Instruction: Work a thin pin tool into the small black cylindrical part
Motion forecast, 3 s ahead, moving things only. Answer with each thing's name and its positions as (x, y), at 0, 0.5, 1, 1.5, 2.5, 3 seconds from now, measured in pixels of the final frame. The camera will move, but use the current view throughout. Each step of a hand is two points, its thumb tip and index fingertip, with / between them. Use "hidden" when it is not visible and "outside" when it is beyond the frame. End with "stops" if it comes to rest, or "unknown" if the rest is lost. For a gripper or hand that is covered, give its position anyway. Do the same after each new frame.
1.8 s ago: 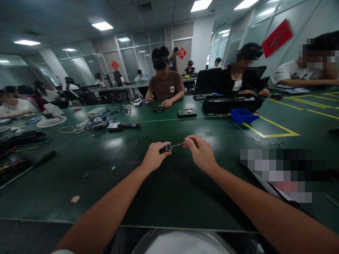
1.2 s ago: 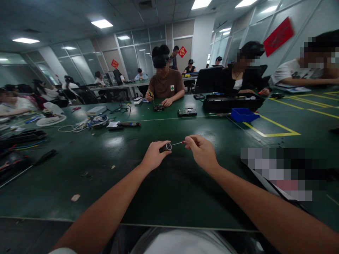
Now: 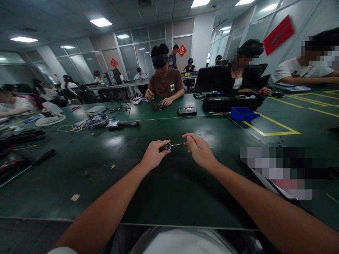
right hand: (188, 137)/(182, 138) (192, 133)/(191, 138) (189, 134)/(188, 137) (187, 136)/(185, 138) (191, 136)/(189, 139) (190, 136)/(188, 139)

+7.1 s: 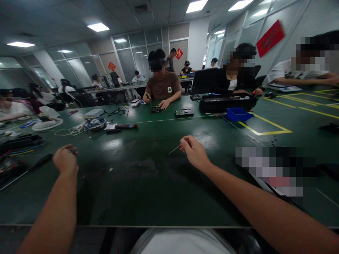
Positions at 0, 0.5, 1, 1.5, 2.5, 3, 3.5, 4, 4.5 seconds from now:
small black cylindrical part: hidden (150, 140) (166, 147) stops
thin pin tool with red handle: (179, 146) (176, 149) (185, 141) (182, 141) (182, 142) (185, 140) (182, 141) stops
right hand: (182, 140)/(180, 143) (178, 144)/(177, 146) (190, 136)/(188, 137) (186, 137)/(186, 138) (186, 137)/(184, 135) (191, 132)/(189, 136) (186, 136)/(184, 138) stops

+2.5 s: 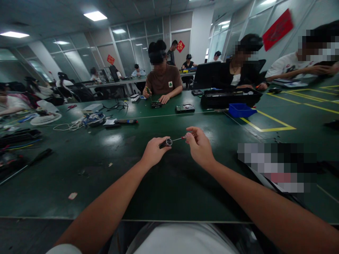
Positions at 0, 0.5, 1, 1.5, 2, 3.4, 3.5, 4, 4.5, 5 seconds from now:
small black cylindrical part: (166, 143) (166, 143) (165, 142) (165, 141) (165, 142) (167, 145) (167, 145) (162, 137) (171, 144) (167, 143)
left hand: (169, 148)/(171, 138) (170, 148)/(171, 139) (168, 147)/(170, 138) (168, 147)/(170, 137) (168, 147)/(169, 138) (170, 150)/(172, 141) (170, 150)/(172, 141) (167, 141)/(166, 135) (178, 147)/(176, 145) (182, 154)/(184, 152)
right hand: (187, 133)/(185, 130) (192, 128)/(190, 132) (187, 131)/(185, 134) (187, 132)/(185, 134) (186, 132)/(184, 136) (188, 132)/(186, 135) (188, 132)/(187, 135) (190, 131)/(188, 133) stops

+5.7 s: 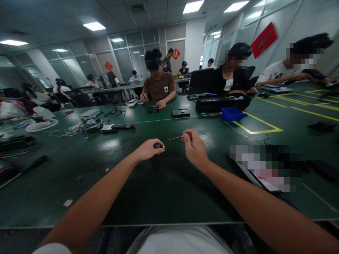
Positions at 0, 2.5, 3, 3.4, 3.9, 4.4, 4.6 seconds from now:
small black cylindrical part: (158, 145) hidden hidden hidden (124, 141) (166, 146) (164, 149)
thin pin tool with red handle: (180, 137) (176, 141) (176, 141) (177, 141) (176, 144) (176, 150) (180, 142)
right hand: (185, 134)/(182, 134) (181, 137)/(178, 139) (180, 137)/(178, 139) (180, 137)/(178, 139) (179, 138)/(177, 141) (177, 137)/(178, 144) (184, 132)/(182, 137)

